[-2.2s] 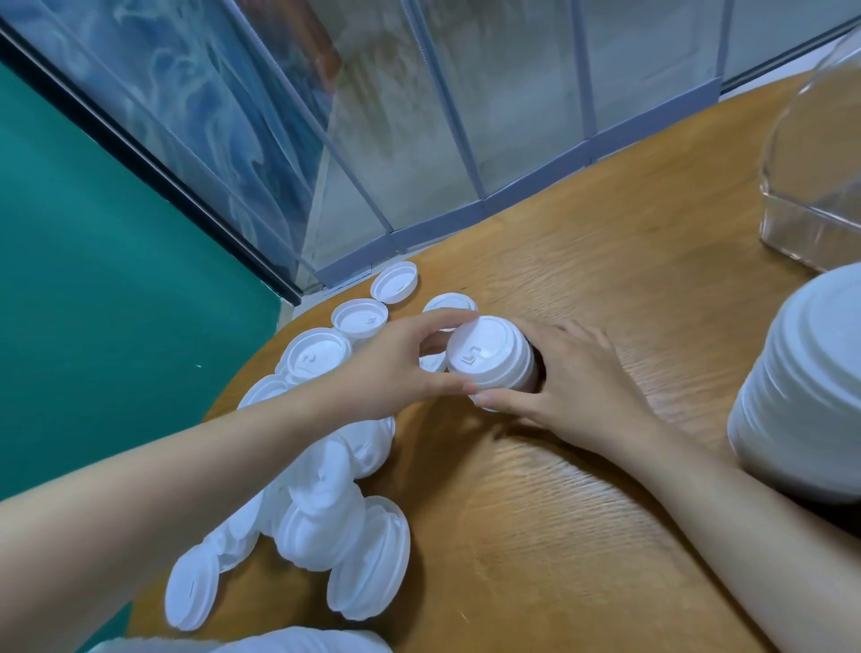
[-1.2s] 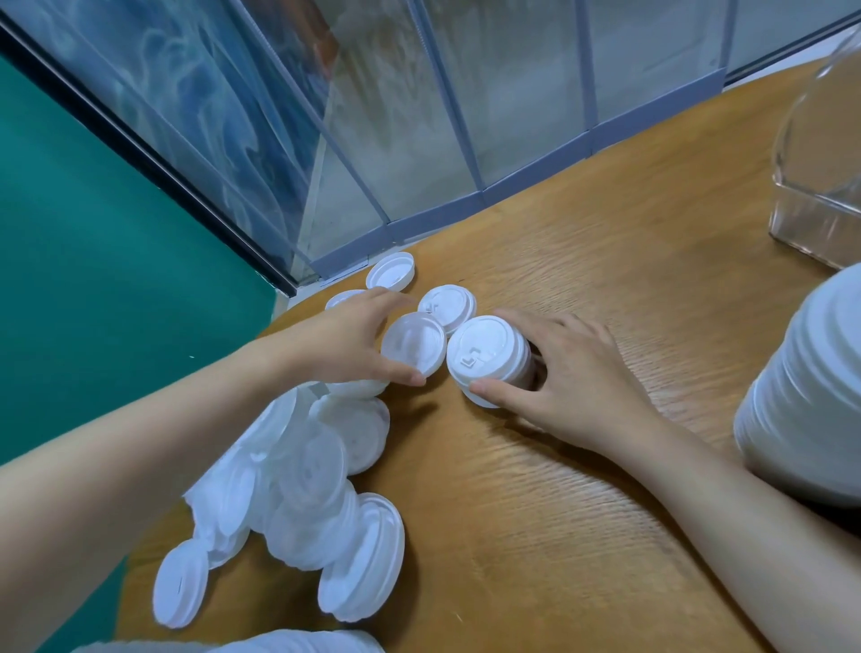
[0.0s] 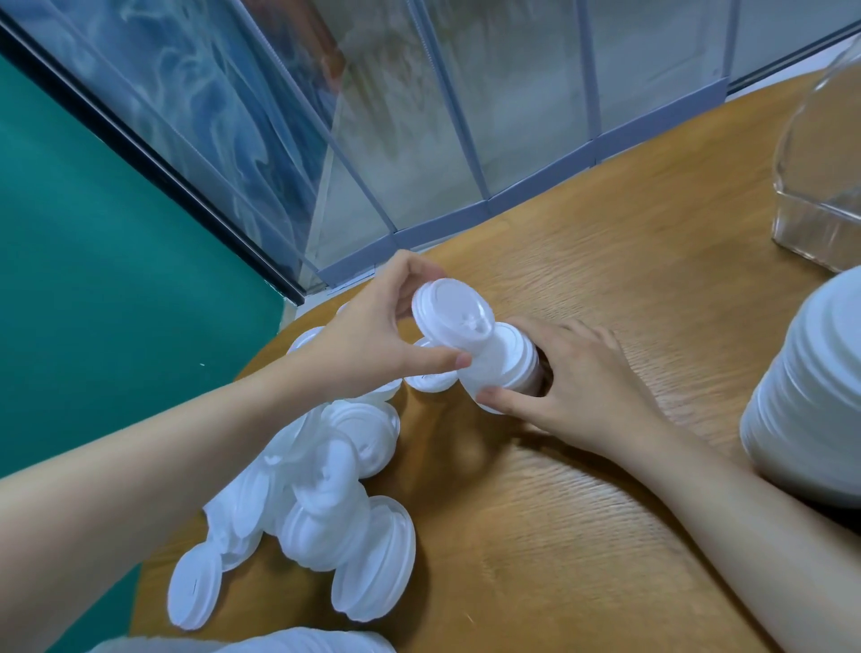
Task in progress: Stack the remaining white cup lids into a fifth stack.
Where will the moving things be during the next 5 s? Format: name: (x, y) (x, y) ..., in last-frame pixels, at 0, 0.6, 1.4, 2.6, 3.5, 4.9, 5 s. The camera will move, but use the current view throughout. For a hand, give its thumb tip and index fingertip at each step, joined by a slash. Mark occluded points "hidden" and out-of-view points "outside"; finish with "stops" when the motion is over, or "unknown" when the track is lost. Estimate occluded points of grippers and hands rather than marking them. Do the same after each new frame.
white plastic cup lid: (453, 314) (486, 349) (488, 351) (488, 351) hidden hidden hidden
white plastic cup lid: (430, 370) (430, 370) (430, 370) (414, 318) (474, 337) (487, 350) (487, 350)
left hand: (466, 366)/(444, 292) (478, 387)/(477, 329) (482, 380)/(486, 325) (438, 353)/(424, 290) (477, 375)/(477, 312) (465, 355)/(484, 323) (448, 330)/(462, 296)
right hand: (483, 393)/(495, 334) (476, 399)/(497, 333) (479, 393)/(495, 309) (480, 385)/(494, 329) stops

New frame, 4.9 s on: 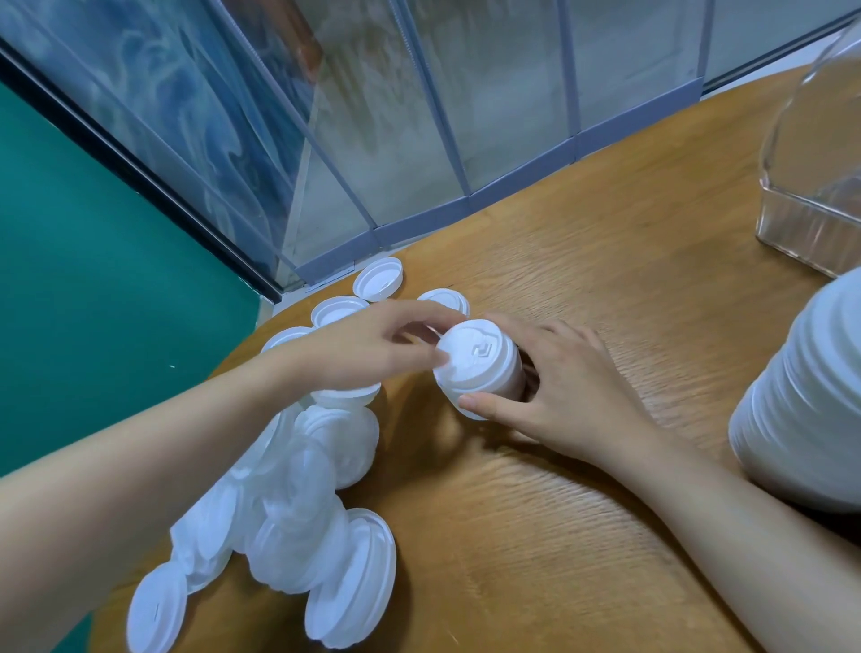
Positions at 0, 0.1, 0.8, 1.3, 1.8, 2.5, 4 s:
white plastic cup lid: (443, 306) (443, 306) (418, 283) (461, 346) (470, 349) stops
white plastic cup lid: (378, 279) (378, 279) (378, 279) (378, 279) (378, 279) (396, 268) (420, 310)
left hand: (448, 358)/(467, 324) (430, 331)/(444, 295) (434, 308)/(419, 254) (469, 382)/(467, 311) (475, 360)/(479, 314) (393, 286)/(386, 285) (420, 351)/(411, 292)

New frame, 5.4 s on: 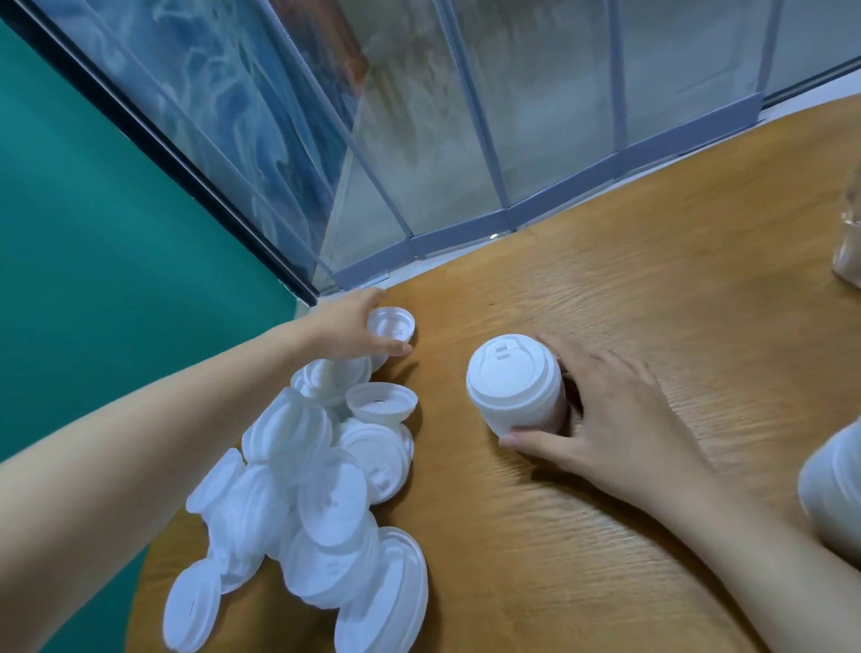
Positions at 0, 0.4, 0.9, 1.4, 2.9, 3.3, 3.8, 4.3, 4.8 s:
white plastic cup lid: (390, 327) (400, 310) (474, 299) (504, 345) (510, 370) (510, 370) (510, 370) (510, 370) hidden
white plastic cup lid: (336, 373) (336, 373) (336, 373) (336, 373) (336, 373) (335, 365) (338, 369) (470, 324) (515, 366)
left hand: (413, 346)/(386, 294) (421, 333)/(411, 281) (485, 344)/(473, 265) (505, 381)/(469, 332) (524, 417)/(504, 337) (363, 370)/(347, 306) (367, 383)/(350, 337) (483, 357)/(458, 289) (518, 408)/(505, 330)
right hand: (506, 443)/(529, 338) (506, 441)/(524, 350) (505, 438)/(523, 356) (507, 437)/(527, 365) stops

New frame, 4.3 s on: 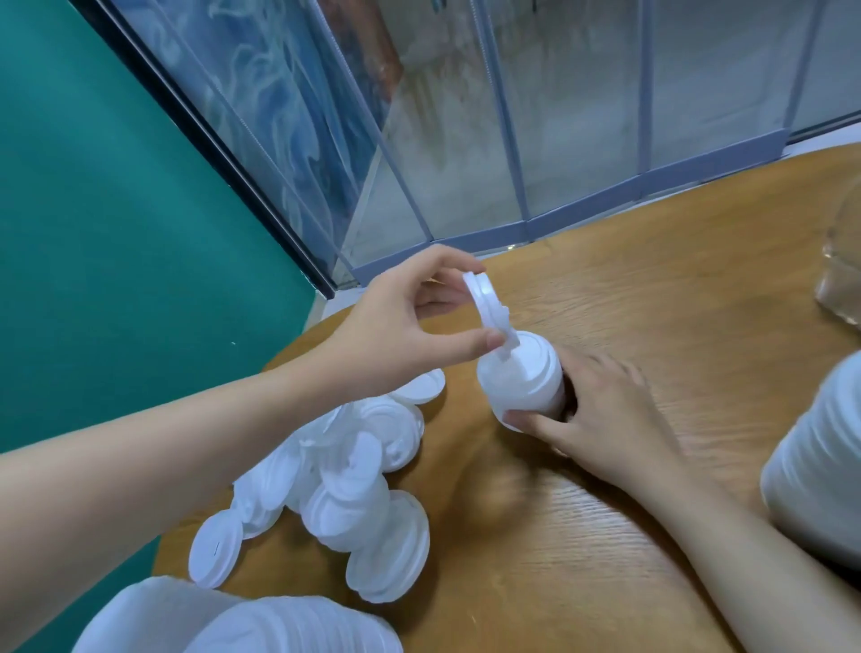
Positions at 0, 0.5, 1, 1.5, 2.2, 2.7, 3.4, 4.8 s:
white plastic cup lid: (490, 311) (523, 356) (520, 358) (478, 398) (478, 398) (478, 398) hidden hidden
white plastic cup lid: (351, 466) (351, 466) (351, 466) (351, 466) (347, 470) (399, 380) (455, 389) (462, 416)
left hand: (497, 340)/(480, 283) (522, 393)/(517, 325) (519, 394)/(507, 339) (384, 470)/(402, 397) (362, 476)/(375, 430) (390, 369)/(370, 375) (463, 420)/(463, 364) (353, 561)/(399, 463)
right hand: (507, 416)/(524, 356) (508, 414)/(529, 357) (513, 413)/(530, 360) (481, 460)/(492, 403) (477, 467)/(487, 403) (478, 467)/(486, 403) (479, 464)/(491, 409) (471, 488)/(482, 426)

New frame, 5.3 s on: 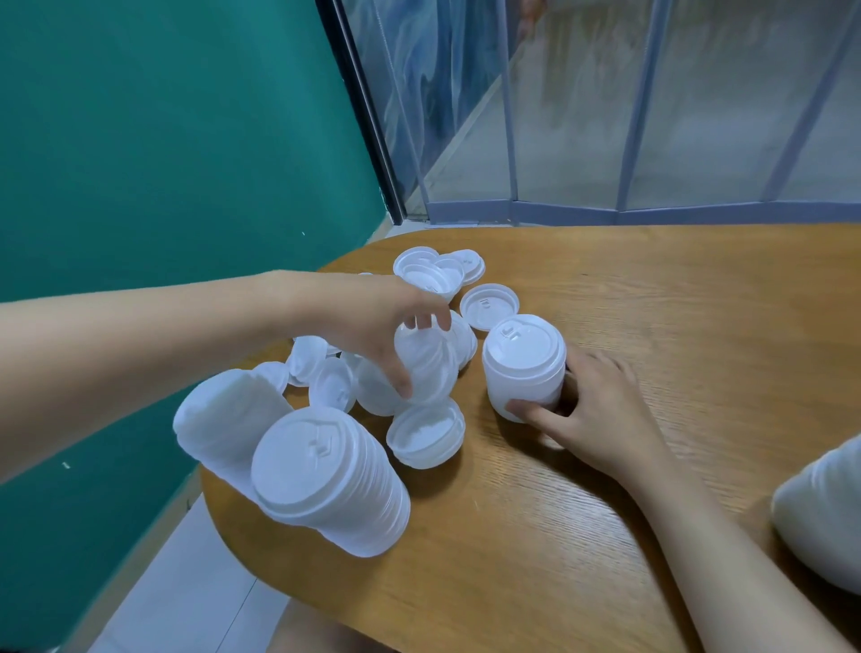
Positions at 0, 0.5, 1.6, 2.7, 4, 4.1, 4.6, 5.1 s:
white plastic cup lid: (421, 358) (446, 305) (528, 343) (525, 347) (525, 347) (525, 347) hidden hidden
white plastic cup lid: hidden (440, 371) (440, 371) (435, 368) (525, 282) (526, 300) (516, 331) (536, 337)
left hand: (417, 396)/(454, 332) (453, 348)/(455, 282) (518, 378)/(530, 320) (425, 401)/(472, 343) (517, 314)/(512, 254) (519, 323)/(511, 273) (515, 369)/(524, 299) (534, 372)/(550, 309)

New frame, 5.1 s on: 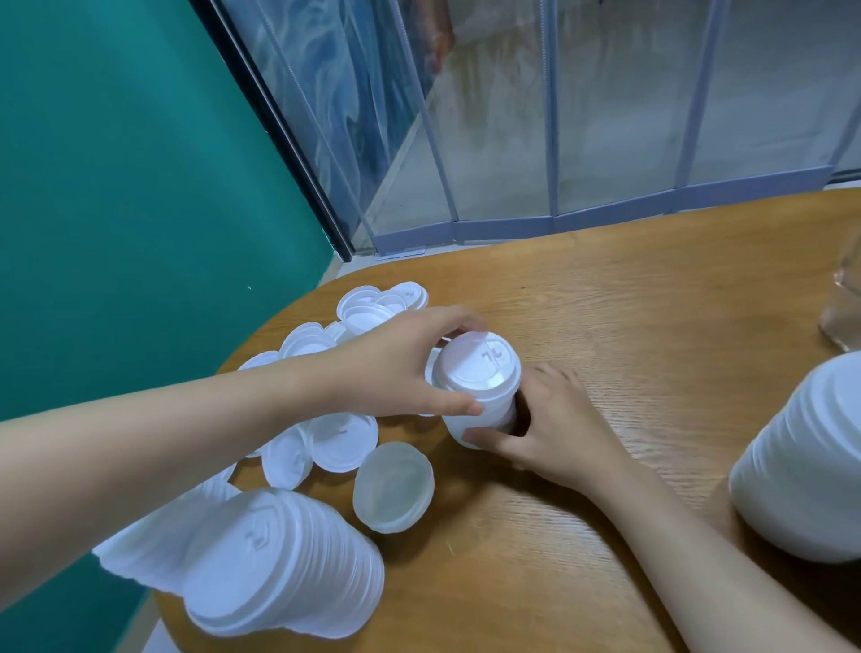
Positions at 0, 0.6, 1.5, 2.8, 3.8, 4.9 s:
white plastic cup lid: hidden hidden (430, 392) (427, 315) (480, 355) (481, 353)
left hand: (481, 401)/(487, 333) (470, 413)/(472, 338) (451, 426)/(455, 362) (445, 361)/(450, 271) (484, 392)/(482, 328) (451, 503)/(397, 441)
right hand: (466, 434)/(482, 381) (466, 434)/(478, 378) (474, 414)/(484, 342) (475, 414)/(485, 345) stops

